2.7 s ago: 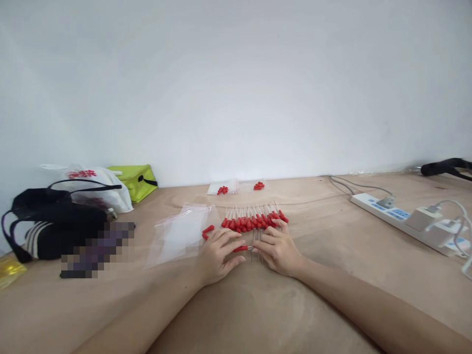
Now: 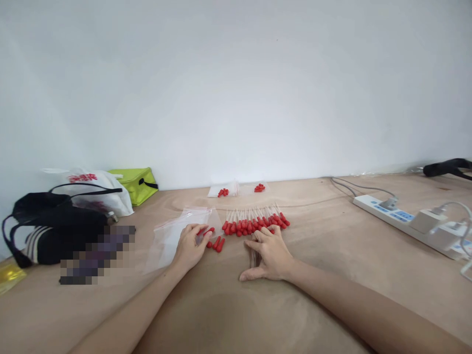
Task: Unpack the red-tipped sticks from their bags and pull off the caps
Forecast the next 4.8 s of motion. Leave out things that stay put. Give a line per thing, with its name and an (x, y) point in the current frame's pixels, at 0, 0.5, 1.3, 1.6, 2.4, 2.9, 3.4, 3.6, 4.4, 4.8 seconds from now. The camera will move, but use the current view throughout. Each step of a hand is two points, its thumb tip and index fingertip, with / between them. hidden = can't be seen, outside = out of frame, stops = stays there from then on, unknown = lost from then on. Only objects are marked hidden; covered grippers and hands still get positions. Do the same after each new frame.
red rubber cap: hidden hidden (224, 227) (224, 227) (214, 225) (241, 249) (242, 256) (242, 257) (202, 231) (206, 236)
clear glass dropper tube: hidden hidden (227, 216) (227, 216) (229, 213) (257, 248) (256, 256) (255, 256) (274, 235) (268, 250)
left hand: (210, 232)/(209, 229) (210, 233)/(210, 229) (216, 234)/(218, 229) (222, 238)/(228, 227) (213, 231)/(211, 226) (236, 252)/(239, 247) (242, 257)/(242, 259) (240, 256)/(241, 261) (206, 231)/(206, 227) (218, 235)/(216, 233)
right hand: (241, 284)/(247, 250) (252, 246)/(253, 245) (262, 235)/(260, 241) (263, 233)/(262, 242) (267, 233)/(265, 223) (257, 249)/(252, 245) (259, 256)/(258, 260) (260, 257)/(259, 260) (282, 240)/(275, 239) (276, 244)/(270, 244)

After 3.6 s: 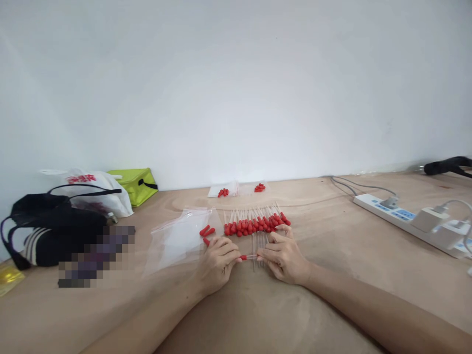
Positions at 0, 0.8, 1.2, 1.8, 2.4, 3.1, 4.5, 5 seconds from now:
red rubber cap: (243, 258) (202, 231) (207, 237) hidden hidden hidden hidden hidden
clear glass dropper tube: (256, 257) (275, 235) (268, 250) hidden hidden hidden hidden hidden
red rubber cap: hidden (226, 229) (226, 229) (222, 227) (242, 247) (244, 255) (196, 231) (201, 234)
clear glass dropper tube: hidden hidden hidden (231, 216) (258, 243) (258, 255) (272, 247) (273, 251)
left hand: (240, 256)/(241, 261) (206, 232)/(207, 227) (218, 235)/(216, 233) (220, 229)/(218, 232) (237, 249)/(237, 249) (242, 255)/(241, 261) (200, 230)/(199, 229) (205, 235)/(205, 233)
right hand: (261, 257)/(260, 260) (283, 240)/(275, 239) (277, 244)/(271, 244) (262, 263)/(267, 233) (258, 246)/(254, 236) (260, 253)/(259, 257) (273, 241)/(269, 244) (263, 260)/(263, 244)

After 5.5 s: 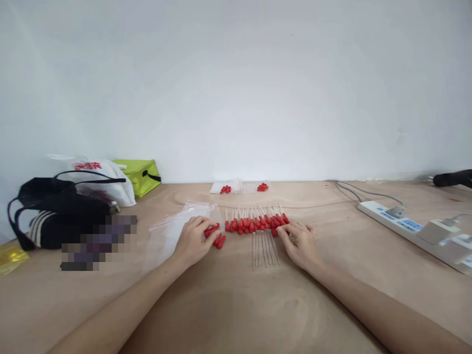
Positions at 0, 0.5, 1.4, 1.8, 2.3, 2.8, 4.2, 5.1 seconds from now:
red rubber cap: (227, 225) (229, 223) (241, 246) (244, 251) (225, 246) (196, 220) hidden hidden
clear glass dropper tube: (226, 212) (228, 211) (257, 245) (257, 251) (274, 247) (257, 239) hidden hidden
red rubber cap: hidden hidden hidden hidden (227, 225) (227, 225) hidden (249, 248)
left hand: (218, 231)/(217, 228) (235, 225)/(234, 223) (231, 249)/(238, 249) (242, 252)/(244, 252) (226, 247)/(227, 253) (197, 222)/(197, 215) (240, 230)/(241, 221) (237, 253)/(249, 250)
right hand: (281, 229)/(279, 237) (279, 231)/(277, 237) (256, 246)/(250, 240) (257, 250)/(254, 252) (271, 247)/(267, 250) (262, 239)/(254, 239) (273, 239)/(270, 238) (262, 249)/(256, 235)

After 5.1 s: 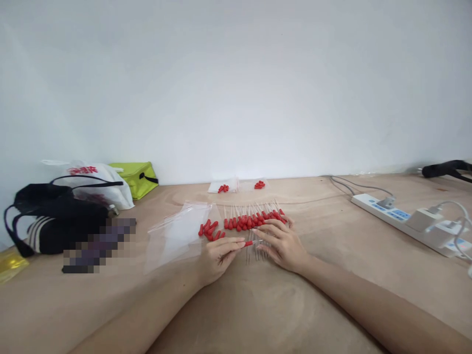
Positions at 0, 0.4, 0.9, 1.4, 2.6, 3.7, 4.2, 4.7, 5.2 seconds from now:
red rubber cap: (247, 244) (242, 246) (245, 254) (240, 253) (194, 227) hidden hidden hidden hidden
clear glass dropper tube: (260, 243) (256, 246) (257, 254) (256, 252) (245, 247) (247, 247) hidden hidden hidden
red rubber cap: hidden hidden (226, 224) (226, 224) (226, 224) (223, 219) (245, 256) (244, 259) (208, 248)
clear glass dropper tube: hidden hidden (225, 211) (225, 211) (225, 211) (231, 202) (260, 256) (257, 258) (288, 244)
left hand: (236, 250)/(247, 246) (244, 249)/(249, 238) (244, 254)/(242, 258) (236, 252)/(235, 258) (198, 223)/(198, 223) (220, 224)/(219, 227) (238, 255)/(238, 258) (245, 257)/(243, 260) (210, 247)/(214, 250)
right hand: (260, 244)/(254, 231) (257, 246)/(253, 245) (260, 253)/(257, 255) (266, 249)/(263, 252) (235, 271)/(244, 251) (274, 237)/(270, 225) (261, 257)/(258, 253) (260, 258)/(259, 260) (281, 243)/(278, 245)

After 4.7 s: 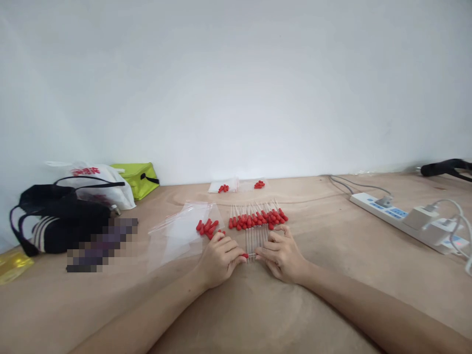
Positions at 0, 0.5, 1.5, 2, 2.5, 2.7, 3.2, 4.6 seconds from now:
red rubber cap: (244, 257) (208, 247) (199, 222) hidden hidden hidden hidden hidden
clear glass dropper tube: (257, 256) (287, 242) (245, 246) (247, 249) hidden hidden hidden hidden
red rubber cap: hidden hidden hidden hidden (231, 224) (231, 224) (236, 215) (244, 248)
left hand: (245, 255)/(243, 259) (211, 246)/(215, 248) (206, 221)/(201, 220) (205, 220)/(202, 218) (213, 225)/(212, 221) (223, 226)/(222, 222) (245, 216)/(242, 214) (246, 249)/(244, 250)
right hand: (260, 256)/(258, 258) (281, 242)/(277, 243) (234, 258)/(244, 248) (236, 273)/(241, 247) (245, 267)/(239, 250) (249, 268)/(240, 248) (247, 264)/(238, 242) (260, 247)/(260, 251)

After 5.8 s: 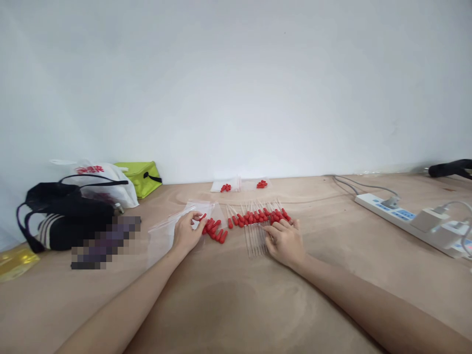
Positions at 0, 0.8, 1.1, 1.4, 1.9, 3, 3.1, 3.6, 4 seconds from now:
red rubber cap: hidden hidden (238, 217) (236, 214) (237, 233) (245, 247) (244, 248) (208, 219) (203, 218)
clear glass dropper tube: hidden hidden hidden hidden (254, 232) (258, 246) (257, 247) (261, 229) (249, 239)
left hand: (205, 219)/(202, 216) (224, 219)/(221, 218) (247, 220)/(242, 217) (238, 216)/(238, 215) (230, 236)/(234, 233) (241, 246)/(243, 251) (241, 246)/(244, 251) (203, 223)/(210, 216) (210, 217)/(210, 210)
right hand: (269, 232)/(263, 231) (282, 221)/(280, 225) (281, 221)/(279, 225) (279, 222)/(277, 227) (262, 240)/(257, 221) (260, 245)/(258, 248) (259, 245)/(258, 249) (267, 231)/(261, 230) (254, 232)/(251, 235)

